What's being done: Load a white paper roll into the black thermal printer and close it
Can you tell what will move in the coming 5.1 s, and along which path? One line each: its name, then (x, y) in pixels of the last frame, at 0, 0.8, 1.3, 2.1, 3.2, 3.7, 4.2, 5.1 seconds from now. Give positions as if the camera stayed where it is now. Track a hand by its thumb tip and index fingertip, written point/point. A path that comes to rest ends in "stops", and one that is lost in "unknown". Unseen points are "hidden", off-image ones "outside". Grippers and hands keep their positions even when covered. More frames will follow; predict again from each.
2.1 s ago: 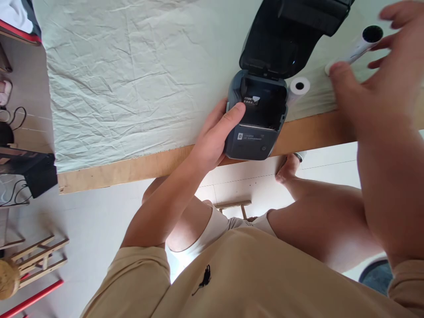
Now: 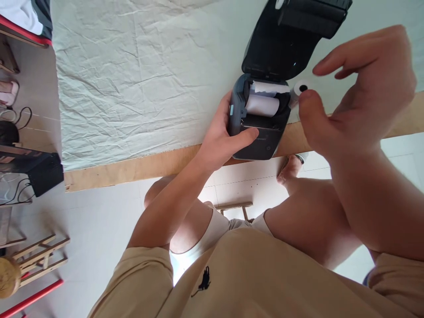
black thermal printer: (265, 95) (264, 96) (262, 115) (263, 117) (268, 111) (271, 96) (267, 95) (265, 97)
thin white paper roll with wide core: (263, 104) (264, 118) (264, 137) (259, 138) (259, 138) (268, 114) (371, 66) (356, 68)
thick white paper roll with narrow core: (299, 92) (299, 92) (299, 92) (299, 92) (299, 92) (299, 92) (299, 92) (298, 102)
left hand: (268, 122)/(248, 92) (271, 126)/(250, 98) (269, 132)/(251, 94) (258, 98)/(254, 106) (224, 84)/(255, 108) (249, 91)/(255, 111) (239, 91)/(253, 108) (227, 93)/(253, 106)
right hand: (296, 100)/(302, 83) (276, 135)/(271, 140) (340, 106)/(318, 108) (261, 126)/(290, 144) (299, 109)/(335, 116) (263, 125)/(263, 104) (323, 84)/(336, 76) (281, 120)/(277, 92)

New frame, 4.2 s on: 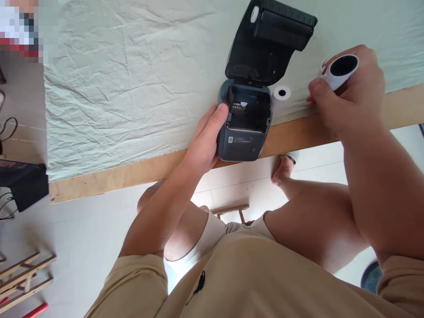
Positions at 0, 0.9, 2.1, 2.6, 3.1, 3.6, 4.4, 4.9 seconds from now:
black thermal printer: (249, 101) (247, 103) (245, 110) (244, 121) (244, 120) (246, 119) (250, 104) (247, 104)
thin white paper roll with wide core: (337, 73) (317, 78) stops
thick white paper roll with narrow core: (280, 96) (277, 106) (247, 125) (246, 139) (246, 139) (246, 139) (312, 83) (330, 76)
left hand: (223, 98)/(237, 113) (212, 100)/(237, 111) (248, 134)/(234, 99) (244, 108)/(236, 106) (222, 95)/(242, 103) (210, 85)/(235, 103) (232, 100)/(242, 107) (229, 102)/(240, 107)
right hand: (300, 90)/(310, 82) (265, 123)/(260, 98) (304, 99)/(315, 34) (252, 128)/(256, 85) (252, 128)/(256, 85) (255, 132)/(269, 87) (275, 110)/(279, 68) unknown

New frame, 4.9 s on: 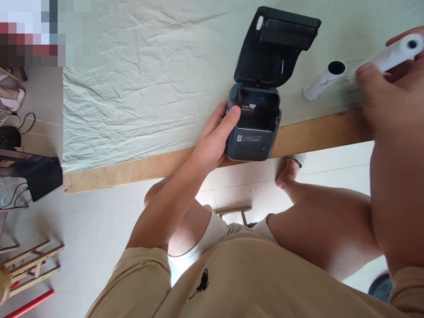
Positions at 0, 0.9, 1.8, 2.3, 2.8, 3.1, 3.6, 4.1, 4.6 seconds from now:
black thermal printer: (256, 102) (257, 102) (256, 103) (257, 101) (256, 122) (254, 122) (250, 118) (254, 110) (262, 105)
thin white paper roll with wide core: (325, 79) (301, 98) (263, 100) (257, 118) (262, 139) (253, 137) (253, 137) (253, 137) (261, 122)
thick white paper roll with narrow core: (346, 74) (366, 68) stops
left hand: (237, 100)/(249, 106) (237, 99)/(249, 106) (237, 102)/(248, 105) (263, 123)/(246, 109) (260, 124)/(244, 103) (253, 107)/(247, 103) (224, 92)/(243, 106) (220, 89)/(244, 108) (256, 101)/(249, 120)

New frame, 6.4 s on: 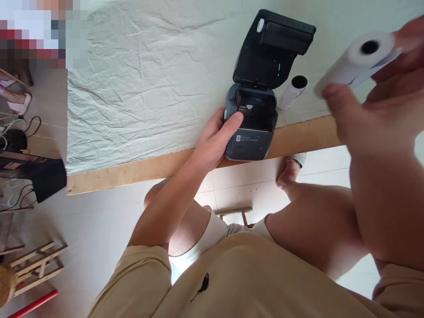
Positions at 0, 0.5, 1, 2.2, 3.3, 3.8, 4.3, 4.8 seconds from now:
black thermal printer: (255, 102) (251, 103) (251, 121) (248, 118) (249, 106) (248, 120) stops
thin white paper roll with wide core: (292, 92) (292, 92) (292, 92) (292, 92) (292, 92) (292, 92) (290, 93) (260, 159)
thick white paper roll with narrow core: (354, 65) (247, 121) (254, 138) (246, 135) (365, 60) (330, 75) stops
left hand: (240, 104)/(244, 113) (246, 111)/(241, 108) (257, 130)/(241, 104) (215, 103)/(238, 100) (217, 103)/(242, 109) (227, 100)/(241, 111) (225, 100)/(241, 108) (226, 96)/(241, 112)
right hand: (291, 104)/(336, 60) (257, 127)/(256, 138) (295, 109)/(299, 93) (252, 139)/(278, 120) (336, 64)/(359, 35) (314, 92)/(333, 54) (278, 113)/(276, 81) (258, 162)/(254, 146)

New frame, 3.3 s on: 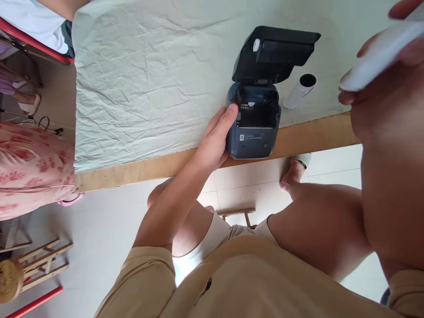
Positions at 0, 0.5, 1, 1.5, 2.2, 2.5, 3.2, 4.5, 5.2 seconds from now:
black thermal printer: (256, 104) (255, 118) (255, 119) (255, 116) (260, 100) (255, 100) (257, 119) stops
thin white paper roll with wide core: (300, 91) (300, 91) (298, 91) (271, 155) (262, 112) (254, 118) (254, 132) stops
thick white paper roll with narrow core: (381, 55) (340, 72) stops
left hand: (223, 101)/(248, 107) (234, 98)/(248, 109) (232, 98)/(248, 106) (233, 94)/(247, 110) (240, 101)/(247, 116) (258, 121)/(248, 102) (257, 108)/(248, 105) (243, 88)/(261, 103) (236, 91)/(244, 108)
right hand: (348, 60)/(374, 29) (323, 90)/(344, 50) (284, 111)/(283, 78) (266, 161)/(263, 143) (267, 110)/(260, 120) (262, 130)/(259, 139) (273, 114)/(267, 80) (261, 105)/(261, 81) (261, 132)/(266, 78)

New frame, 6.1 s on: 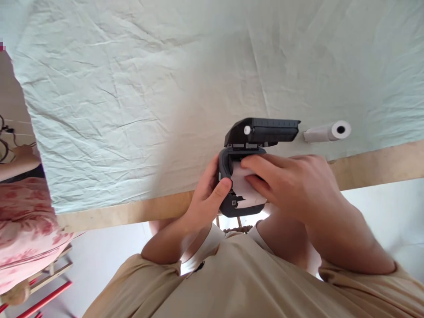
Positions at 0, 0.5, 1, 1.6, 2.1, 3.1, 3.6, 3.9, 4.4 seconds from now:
black thermal printer: (244, 168) (248, 169) (244, 167) (243, 170) (243, 168) (243, 173) (242, 183) stops
thin white paper roll with wide core: (246, 181) (333, 165) (288, 170) (288, 170) (288, 170) (288, 170) (288, 170) (288, 170) hidden
thick white paper roll with narrow core: (327, 133) (327, 133) (327, 133) (322, 132) (294, 183) (247, 183) (245, 204) stops
left hand: (223, 175)/(232, 151) (233, 169)/(237, 166) (229, 172)/(234, 161) (229, 172)/(231, 161) (235, 177)/(231, 157) (248, 197)/(222, 142) (249, 195)/(230, 159) (250, 193)/(231, 158) (215, 169)/(229, 159)
right hand: (261, 173)/(254, 181) (308, 154)/(313, 146) (282, 161)/(299, 136) (309, 144)/(319, 112) (286, 186)/(299, 173) (275, 177)/(283, 140) unknown

